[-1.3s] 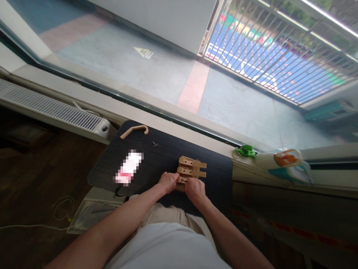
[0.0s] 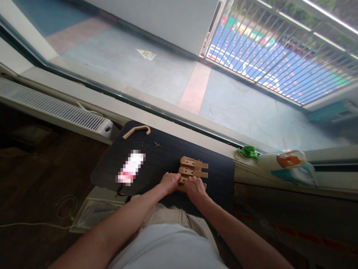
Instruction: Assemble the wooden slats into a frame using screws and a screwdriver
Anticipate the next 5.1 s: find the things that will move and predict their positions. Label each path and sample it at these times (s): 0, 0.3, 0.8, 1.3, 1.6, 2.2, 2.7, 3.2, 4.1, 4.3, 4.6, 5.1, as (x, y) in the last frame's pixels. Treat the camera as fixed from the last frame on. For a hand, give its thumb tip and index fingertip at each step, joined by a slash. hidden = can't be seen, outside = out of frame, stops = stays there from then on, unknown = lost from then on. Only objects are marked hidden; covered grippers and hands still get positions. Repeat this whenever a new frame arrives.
black-handled screwdriver: hidden hidden hidden hidden (196, 185) (191, 183) (189, 183) (189, 181) (189, 183) (188, 183) (188, 183) hidden

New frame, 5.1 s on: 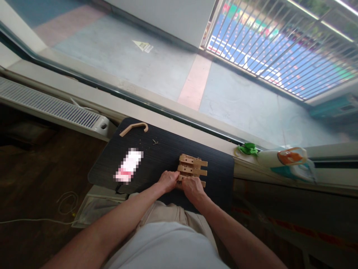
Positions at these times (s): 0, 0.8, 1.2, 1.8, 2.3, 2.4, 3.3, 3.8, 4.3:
curved wooden slat: (134, 126) (134, 126) (134, 126) (134, 126) (134, 126) (134, 126) (146, 139) (179, 181) (183, 187)
black-handled screwdriver: hidden hidden (189, 181) (205, 182) (204, 173) (208, 177) (207, 187) (197, 189) (200, 189)
left hand: (176, 178)/(178, 177) (176, 178)/(178, 177) (176, 178)/(179, 176) (181, 184)/(175, 180) (172, 167)/(172, 166) (162, 157)/(162, 156) (157, 153)/(156, 151) (187, 190)/(185, 189) (169, 186)/(174, 180)
right hand: (186, 183)/(186, 185) (191, 181)/(190, 184) (191, 184)/(192, 187) (204, 183)/(203, 188) (204, 176)/(202, 178) (206, 178)/(204, 179) (206, 190)/(201, 188) (193, 189)/(191, 195) (197, 190)/(195, 196)

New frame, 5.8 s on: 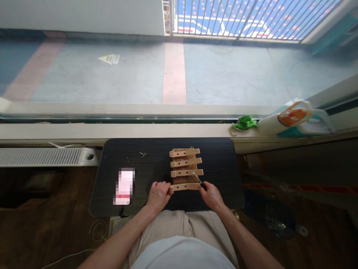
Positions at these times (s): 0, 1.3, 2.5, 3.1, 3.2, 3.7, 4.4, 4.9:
left hand: (169, 190)/(171, 187) (170, 187)/(173, 185) (171, 184)/(171, 184) (171, 185)/(171, 185) (171, 184)/(171, 185) (171, 185)/(172, 185) (139, 153)/(140, 154) (138, 153)/(138, 154)
right hand: (200, 185)/(201, 190) (202, 184)/(202, 188) (198, 179)/(200, 181) (191, 187)/(190, 189) stops

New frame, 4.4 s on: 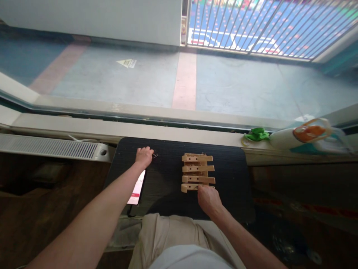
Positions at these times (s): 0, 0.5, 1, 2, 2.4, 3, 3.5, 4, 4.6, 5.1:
small metal screw: (154, 155) (152, 151) (174, 174) (185, 186) hidden hidden hidden hidden hidden hidden
left hand: (151, 153)/(153, 154) (151, 153)/(151, 154) (175, 178)/(176, 167) (185, 188)/(185, 189) (189, 188)/(190, 189) (197, 188)/(197, 191) (195, 185)/(196, 189) (195, 184)/(194, 187) (195, 184)/(194, 187) (198, 185)/(196, 187)

